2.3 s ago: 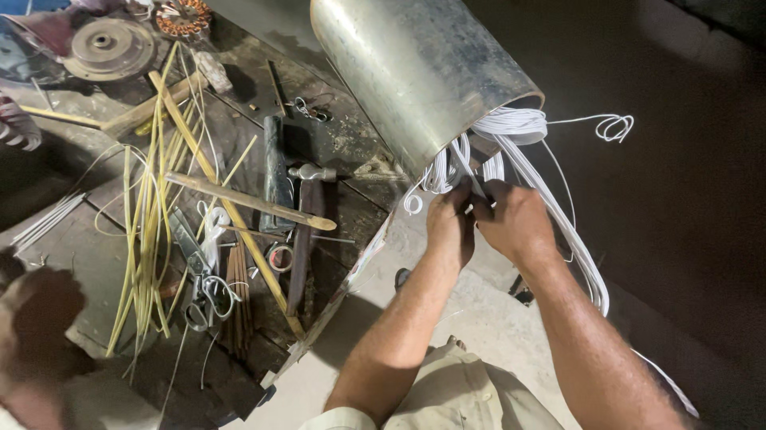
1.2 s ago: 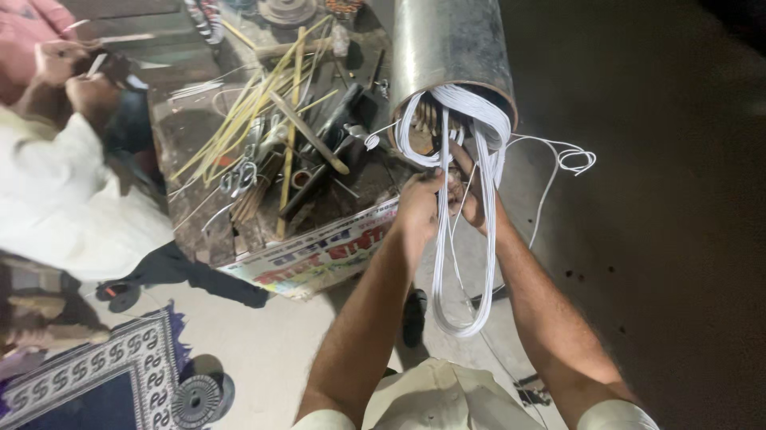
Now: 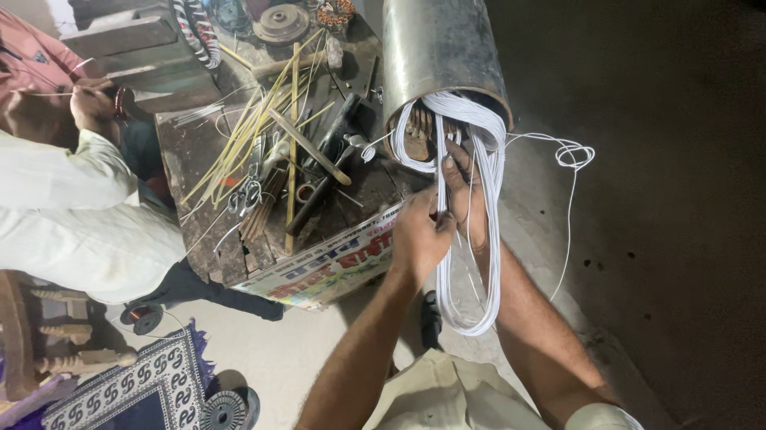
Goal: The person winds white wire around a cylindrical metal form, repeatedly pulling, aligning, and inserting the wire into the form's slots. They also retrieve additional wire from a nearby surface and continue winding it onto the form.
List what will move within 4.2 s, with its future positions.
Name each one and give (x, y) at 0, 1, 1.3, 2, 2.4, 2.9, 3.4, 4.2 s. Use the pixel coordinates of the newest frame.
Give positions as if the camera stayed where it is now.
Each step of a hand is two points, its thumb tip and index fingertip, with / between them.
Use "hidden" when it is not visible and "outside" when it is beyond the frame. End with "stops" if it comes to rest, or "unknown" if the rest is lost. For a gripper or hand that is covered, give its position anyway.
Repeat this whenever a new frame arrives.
white wire coil: (469, 221) (462, 219) (468, 211) (468, 211) (465, 209) (469, 209) (470, 212) (454, 209)
left hand: (449, 215)/(439, 186) (439, 177)/(428, 156) (444, 166)/(429, 150) (445, 172)/(429, 153) (442, 176)/(430, 160) (443, 175)/(431, 161) (444, 188)/(428, 158) (443, 177)/(432, 149)
right hand: (447, 160)/(443, 144) (445, 176)/(446, 145) (441, 171)/(439, 153) (450, 176)/(437, 147) (447, 162)/(434, 148) stops

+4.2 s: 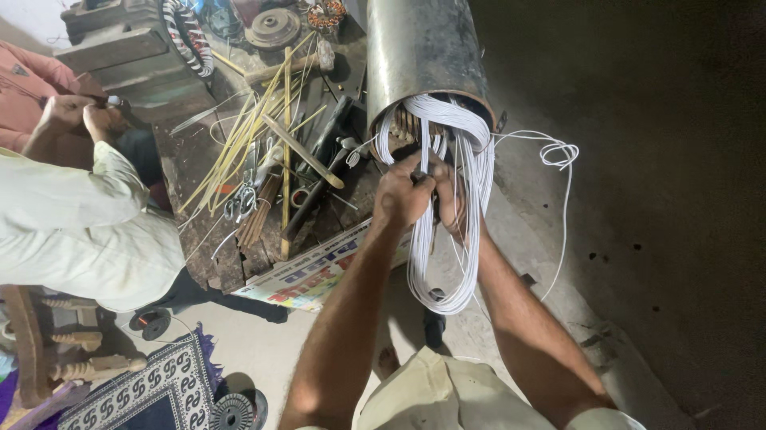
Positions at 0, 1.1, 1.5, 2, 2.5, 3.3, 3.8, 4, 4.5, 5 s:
white wire coil: (446, 210) (453, 212) (447, 210) (447, 211) (459, 210) (462, 206) (457, 206) (458, 207) (456, 202) (460, 197)
left hand: (433, 178)/(422, 150) (441, 186)/(423, 162) (439, 178)/(417, 153) (433, 189)/(419, 167) (436, 189)/(421, 162) (442, 186)/(422, 154) (438, 173)/(426, 153) (446, 181)/(438, 159) (435, 180)/(430, 157) (446, 185)/(432, 175)
right hand: (439, 167)/(433, 150) (440, 171)/(432, 151) (444, 168)/(434, 148) (437, 177)/(432, 141) (439, 188)/(433, 145) (442, 190)/(436, 151) (454, 187)/(441, 156) (456, 193)/(437, 151) (442, 182)/(434, 156) (443, 183)/(442, 164)

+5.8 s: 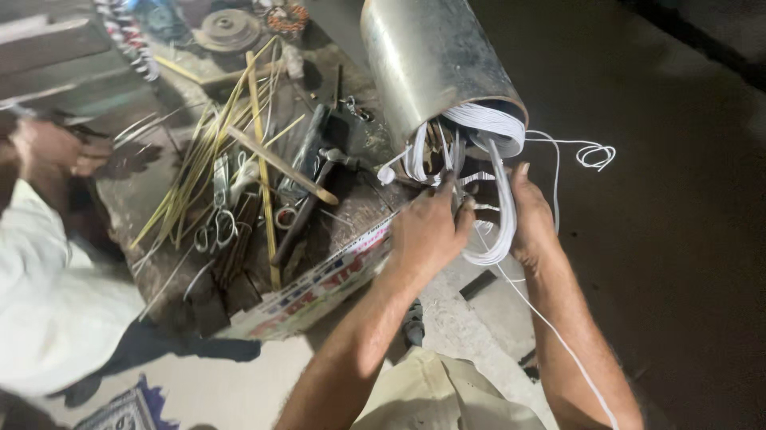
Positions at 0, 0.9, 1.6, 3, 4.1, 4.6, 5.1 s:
left hand: (469, 207)/(445, 174) (431, 256)/(432, 243) (322, 306)/(322, 298) (9, 203)/(28, 175) (44, 26)/(72, 31) outside outside
right hand: (524, 163)/(485, 170) (534, 167)/(520, 164) (487, 324)/(492, 332) (259, 298)/(271, 288) (428, 311)/(427, 313) (334, 321)/(340, 319) (388, 309)/(392, 304)

